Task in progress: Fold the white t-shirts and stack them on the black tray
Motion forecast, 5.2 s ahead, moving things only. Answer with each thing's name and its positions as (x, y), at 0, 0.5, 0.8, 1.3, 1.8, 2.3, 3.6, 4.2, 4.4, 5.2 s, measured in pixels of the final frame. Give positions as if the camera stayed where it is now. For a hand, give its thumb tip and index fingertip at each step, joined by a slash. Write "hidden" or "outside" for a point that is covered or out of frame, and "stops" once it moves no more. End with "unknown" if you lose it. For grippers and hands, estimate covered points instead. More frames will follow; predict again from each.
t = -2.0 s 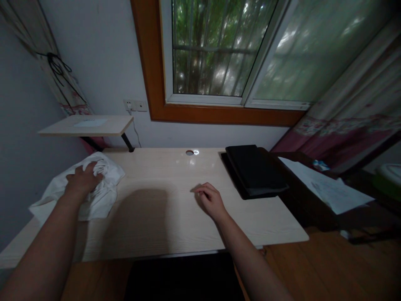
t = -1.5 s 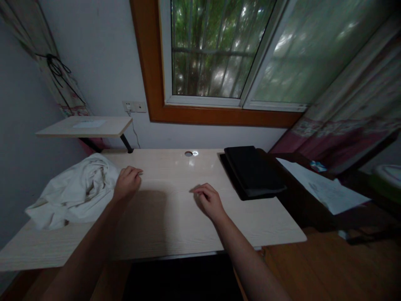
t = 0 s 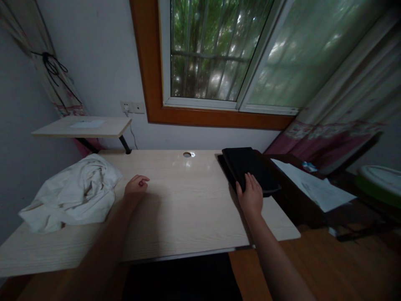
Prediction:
black t-shirt with white logo: (249, 168) (249, 169) (248, 170) (197, 191) (173, 197) (167, 200) (174, 188) (179, 187) (180, 187) (171, 182)
left hand: (144, 184)/(149, 181) (146, 183)/(150, 182) (147, 184)/(150, 182) (147, 184)/(150, 182) (142, 181)/(145, 177) (146, 183)/(150, 181) (145, 176)/(146, 174) (154, 186)/(156, 177) (153, 186)/(156, 176) (112, 179)/(107, 177)
right hand: (239, 183)/(245, 174) (243, 184)/(243, 178) (244, 183)/(244, 178) (205, 183)/(202, 182) (196, 182)/(196, 180) (189, 213)/(185, 199) (215, 176)/(216, 176) (190, 195)/(185, 192) (192, 194)/(187, 190) (210, 182)/(206, 178)

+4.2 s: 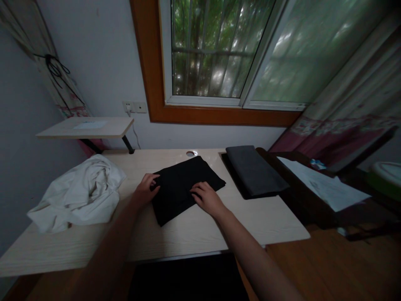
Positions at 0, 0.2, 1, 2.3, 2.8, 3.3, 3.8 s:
black t-shirt with white logo: (184, 187) (184, 187) (174, 182) (175, 184) (172, 180) (172, 188) (172, 187)
left hand: (158, 186)/(160, 177) (157, 186)/(160, 176) (116, 179)/(111, 178) (159, 181)/(159, 186) unknown
right hand: (194, 195)/(189, 192) (196, 194)/(191, 190) (215, 181)/(210, 177) (193, 200)/(189, 195) (199, 195)/(198, 194) (223, 181)/(222, 180) (198, 196)/(193, 190)

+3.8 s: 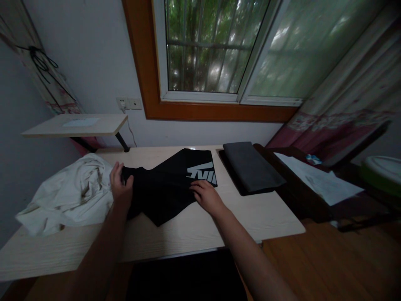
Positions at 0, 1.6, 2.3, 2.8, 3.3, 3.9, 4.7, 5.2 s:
black t-shirt with white logo: (168, 186) (181, 197) (176, 196) (175, 196) (176, 198) (183, 202) (156, 182) hidden
left hand: (133, 175)/(124, 165) (137, 180)/(134, 180) (146, 165)/(146, 166) (161, 172)/(163, 168) (172, 173)/(173, 174) (181, 148)/(179, 147) (166, 184)/(164, 177) unknown
right hand: (195, 194)/(189, 188) (240, 179)/(239, 177) (200, 186)/(197, 176) (200, 186)/(199, 188) (201, 188)/(199, 189) (189, 186)/(199, 161) (178, 180)/(172, 171) (204, 181)/(200, 181)

